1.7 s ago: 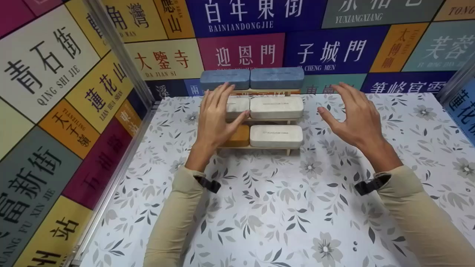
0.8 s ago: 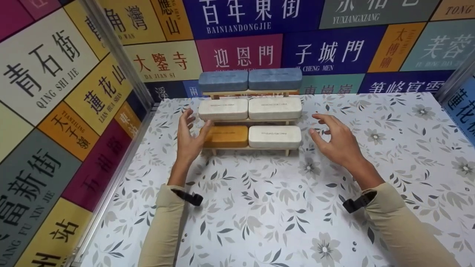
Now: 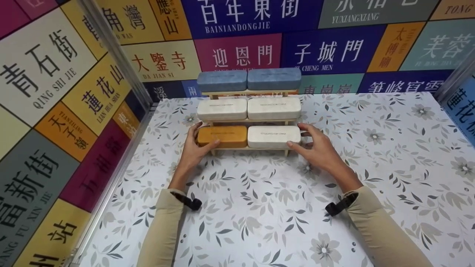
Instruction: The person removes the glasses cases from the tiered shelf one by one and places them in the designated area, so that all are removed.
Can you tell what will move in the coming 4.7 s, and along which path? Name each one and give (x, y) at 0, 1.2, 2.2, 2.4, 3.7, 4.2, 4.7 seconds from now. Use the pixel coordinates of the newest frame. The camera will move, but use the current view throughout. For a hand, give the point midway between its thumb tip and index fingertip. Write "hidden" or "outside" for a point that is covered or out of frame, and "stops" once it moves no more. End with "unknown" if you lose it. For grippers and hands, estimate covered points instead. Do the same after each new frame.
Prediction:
white glasses case: (274, 136) (274, 137) (275, 134) (277, 133) (296, 115) (309, 107) (328, 99)
left hand: (214, 127) (218, 137) stops
right hand: (297, 130) (294, 133) (298, 129) (300, 127) (322, 112) (335, 105) (352, 99)

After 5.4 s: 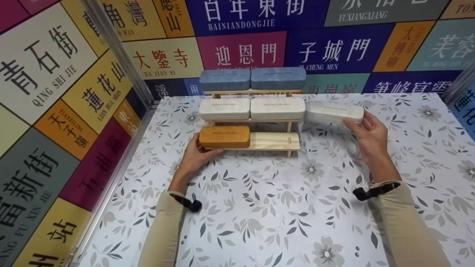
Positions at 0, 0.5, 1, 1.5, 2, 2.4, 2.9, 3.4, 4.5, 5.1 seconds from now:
white glasses case: (334, 113) (321, 125) (319, 124) (321, 121) stops
right hand: (357, 112) (343, 121) (338, 119) (341, 114) (340, 113) (340, 112) (350, 109) (336, 99) (260, 135) (250, 133)

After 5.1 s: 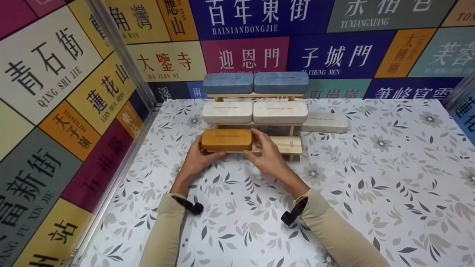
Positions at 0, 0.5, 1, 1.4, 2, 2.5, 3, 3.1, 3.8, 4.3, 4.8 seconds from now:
orange glasses case: (227, 139) (226, 140) (226, 141) (228, 141) (234, 141) (242, 141) (261, 140) (266, 138) (294, 117) (306, 108) (324, 103)
right hand: (252, 137) (250, 137) (248, 139) (251, 138) (256, 136) (267, 135) (286, 133) (292, 131) (323, 112) (335, 105) (353, 101)

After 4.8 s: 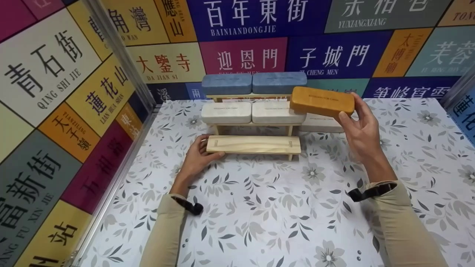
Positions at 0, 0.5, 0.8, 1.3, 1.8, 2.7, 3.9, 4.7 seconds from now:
orange glasses case: (322, 102) (332, 101) (342, 100) (348, 108) (365, 116) (378, 127) (372, 124) (370, 124)
right hand: (351, 100) (360, 99) (369, 100) (375, 107) (392, 114) (404, 122) (399, 119) (374, 107)

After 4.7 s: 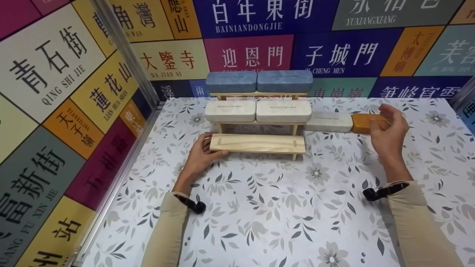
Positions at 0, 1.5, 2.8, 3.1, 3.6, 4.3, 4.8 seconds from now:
white glasses case: (284, 111) (284, 111) (288, 115) (294, 118) (307, 117) (334, 119) (339, 125)
right hand: (382, 107) (310, 104) (310, 110) (316, 113) (330, 115) (357, 117) (362, 124)

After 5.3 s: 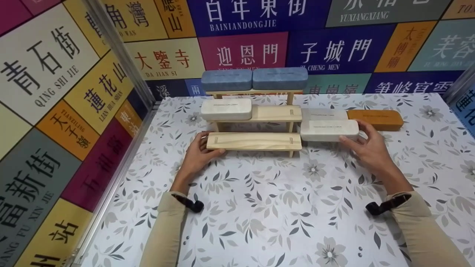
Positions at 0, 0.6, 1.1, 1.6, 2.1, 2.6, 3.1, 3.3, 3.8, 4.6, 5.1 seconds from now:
right hand: (351, 126) (349, 128) (346, 130) (346, 128) (347, 128) (347, 127) (331, 118) (318, 118) (282, 116) (254, 109) (250, 102)

